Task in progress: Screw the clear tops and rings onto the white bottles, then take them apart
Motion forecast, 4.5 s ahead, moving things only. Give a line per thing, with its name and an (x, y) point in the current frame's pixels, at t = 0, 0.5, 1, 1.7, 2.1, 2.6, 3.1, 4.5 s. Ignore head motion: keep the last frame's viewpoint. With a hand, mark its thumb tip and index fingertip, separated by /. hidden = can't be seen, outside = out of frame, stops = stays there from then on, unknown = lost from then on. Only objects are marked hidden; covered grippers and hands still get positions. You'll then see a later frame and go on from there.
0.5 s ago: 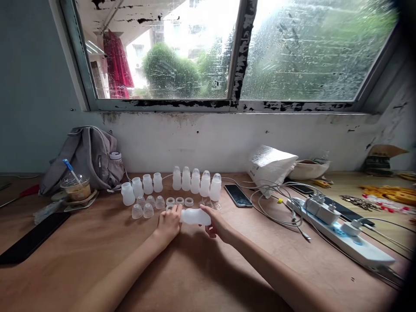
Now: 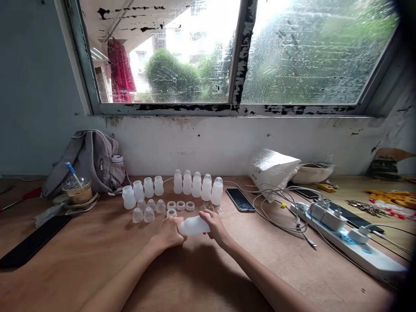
white baby bottle: (196, 226) (197, 219) (199, 217) (204, 204) (199, 206) (181, 186) (169, 183) (168, 185)
white screw ring: (182, 228) (183, 219) (184, 216) (183, 223) (186, 233) (186, 233) (186, 233) (194, 223)
clear silicone nipple: (179, 218) (176, 219) (177, 215) (178, 219) (186, 229) (186, 229) (186, 229) (190, 223)
left hand: (184, 237)/(185, 233) (187, 229)/(186, 215) (176, 209)/(176, 221) (179, 214)/(176, 222) (183, 204)/(183, 199) (181, 179)/(179, 180) (171, 177)/(170, 178) (188, 227)/(188, 221)
right hand: (199, 213)/(203, 221) (203, 211)/(203, 216) (205, 207)/(205, 215) (212, 202)/(206, 203) (208, 206)/(203, 204) (203, 210)/(200, 208) (195, 220)/(195, 220) (194, 229)/(193, 220)

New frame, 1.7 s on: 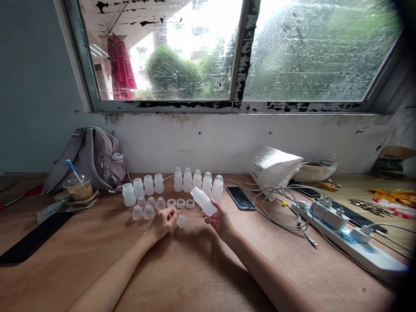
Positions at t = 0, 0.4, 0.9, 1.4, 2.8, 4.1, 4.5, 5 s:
white baby bottle: (204, 202) (199, 204) (180, 184) (169, 181) stops
white screw ring: (182, 221) (185, 231) (185, 231) (185, 231) (194, 221) (189, 227) (189, 228) (183, 219)
clear silicone nipple: (177, 217) (185, 227) (185, 227) (185, 227) (189, 221) hidden hidden (209, 213)
left hand: (178, 212)/(176, 219) (183, 201)/(182, 197) (180, 176)/(179, 178) (171, 175)/(170, 176) (187, 224)/(188, 219) (191, 234)/(194, 222) (192, 236)/(194, 224) (184, 223)/(186, 219)
right hand: (212, 200)/(206, 201) (208, 204)/(203, 202) (202, 208)/(200, 206) (194, 218)/(194, 217) (193, 227)/(192, 218) (195, 227)/(194, 226) (197, 228)/(194, 227) (214, 216)/(209, 211)

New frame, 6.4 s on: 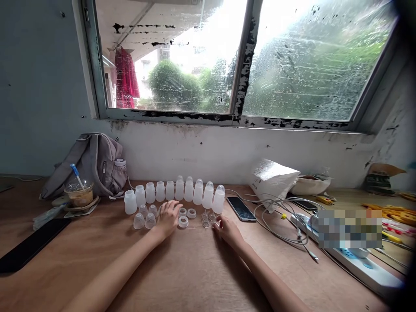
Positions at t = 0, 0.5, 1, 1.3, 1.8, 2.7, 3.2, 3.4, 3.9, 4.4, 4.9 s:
white baby bottle: (179, 191) (180, 191) (199, 223) (200, 234) (204, 240) (202, 240) (198, 238) (199, 238) (213, 223) (207, 225) (208, 224)
clear dome cap: (180, 179) (180, 178) (174, 215) (176, 235) (182, 246) (176, 241) (173, 242) (173, 244) (168, 237) (165, 231) (160, 222)
white screw ring: hidden hidden (183, 218) (184, 235) (184, 237) (184, 240) (181, 241) (181, 242) (198, 220) (193, 223) (193, 222)
left hand: (178, 211)/(183, 205) (183, 184)/(183, 179) (176, 214)/(176, 209) (187, 238)/(184, 230) (190, 242)/(186, 242) (187, 249)/(183, 238) (182, 253)/(182, 236) (182, 253)/(181, 235) (175, 246)/(173, 227) (172, 237)/(167, 225) (163, 224)/(165, 214)
right hand: (215, 223)/(216, 222) (216, 215)/(217, 218) (203, 227)/(202, 214) (201, 230)/(201, 229) (206, 234)/(206, 234) (207, 238)/(204, 233) (201, 227)/(202, 234) (200, 225)/(203, 234) (213, 213)/(213, 219) (210, 215)/(209, 221) (210, 215)/(209, 220)

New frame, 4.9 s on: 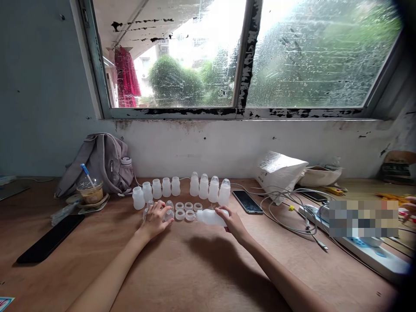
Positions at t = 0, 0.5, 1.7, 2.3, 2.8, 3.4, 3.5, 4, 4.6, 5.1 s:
white baby bottle: (214, 218) (214, 218) (191, 232) (191, 237) (188, 241) (188, 242) (188, 242) (187, 237) (190, 228) (182, 195)
white screw ring: (200, 216) (199, 217) (200, 225) (204, 228) (202, 226) (202, 227) (202, 226) (208, 217) (208, 224) (206, 227)
clear silicone nipple: (194, 215) (193, 216) (206, 221) (207, 221) (207, 221) (208, 222) (208, 222) (214, 214) (213, 221) (211, 223)
left hand: (171, 218)/(172, 208) (171, 217)/(172, 206) (198, 238)/(195, 226) (200, 242)/(196, 234) (192, 228)/(197, 233) (192, 228)/(198, 234) (192, 228)/(197, 234) (190, 223)/(196, 226) (194, 233)/(191, 213) (185, 189)/(183, 188)
right hand: (216, 208)/(216, 213) (215, 209)/(215, 214) (200, 226)/(204, 230) (200, 228)/(203, 230) (209, 217)/(211, 221) (212, 219)/(211, 215) (211, 216)/(213, 220) (217, 210)/(216, 212) (212, 215)/(212, 218) (209, 219)/(209, 223)

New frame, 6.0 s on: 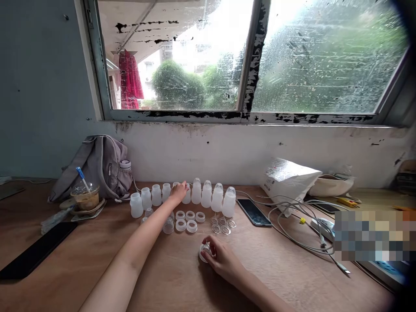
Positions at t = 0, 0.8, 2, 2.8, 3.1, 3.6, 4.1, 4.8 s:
white screw ring: (204, 253) (198, 246) (195, 245) (204, 230) stops
clear silicone nipple: (207, 247) (192, 248) (239, 231) (237, 230) (236, 230) (234, 229) (235, 231) (236, 235)
white baby bottle: (196, 193) (196, 193) (196, 193) (196, 193) (196, 193) (197, 194) (207, 207) (205, 251)
clear dome cap: (197, 181) (197, 181) (197, 181) (197, 181) (197, 181) (197, 180) (195, 200) (182, 255)
left hand: (188, 189)/(187, 187) (200, 254)/(201, 238) (195, 253)/(196, 250) (205, 234)/(204, 228) (206, 228)/(204, 221) (200, 184)/(199, 178) (201, 205)/(200, 196) (194, 267)/(191, 244)
right hand: (205, 251)/(204, 248) (204, 248)/(204, 244) (239, 233)/(238, 228) (236, 232)/(237, 229) (236, 232)/(236, 229) (234, 228)/(235, 223) (222, 224)/(224, 213) (207, 238)/(205, 243)

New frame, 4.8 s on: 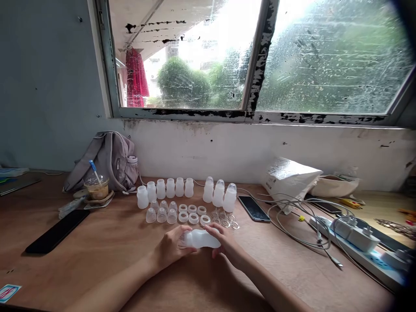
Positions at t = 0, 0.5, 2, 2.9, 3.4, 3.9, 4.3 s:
white baby bottle: (205, 238) (207, 237) (227, 219) (223, 222) (222, 223) (215, 228) (211, 235)
clear dome cap: (185, 239) (184, 238) (138, 201) (141, 208) (142, 209) (141, 214) (141, 214)
left hand: (195, 251)/(193, 231) (197, 251)/(192, 232) (144, 197)/(141, 201) (148, 210)/(144, 207) (148, 210)/(145, 206) (185, 231)/(190, 215) (198, 242)/(198, 231)
right hand: (207, 227)/(205, 232) (207, 226)/(207, 231) (228, 209)/(227, 214) (223, 212)/(223, 217) (222, 213)/(222, 218) (216, 217)/(216, 222) (212, 224)/(213, 231)

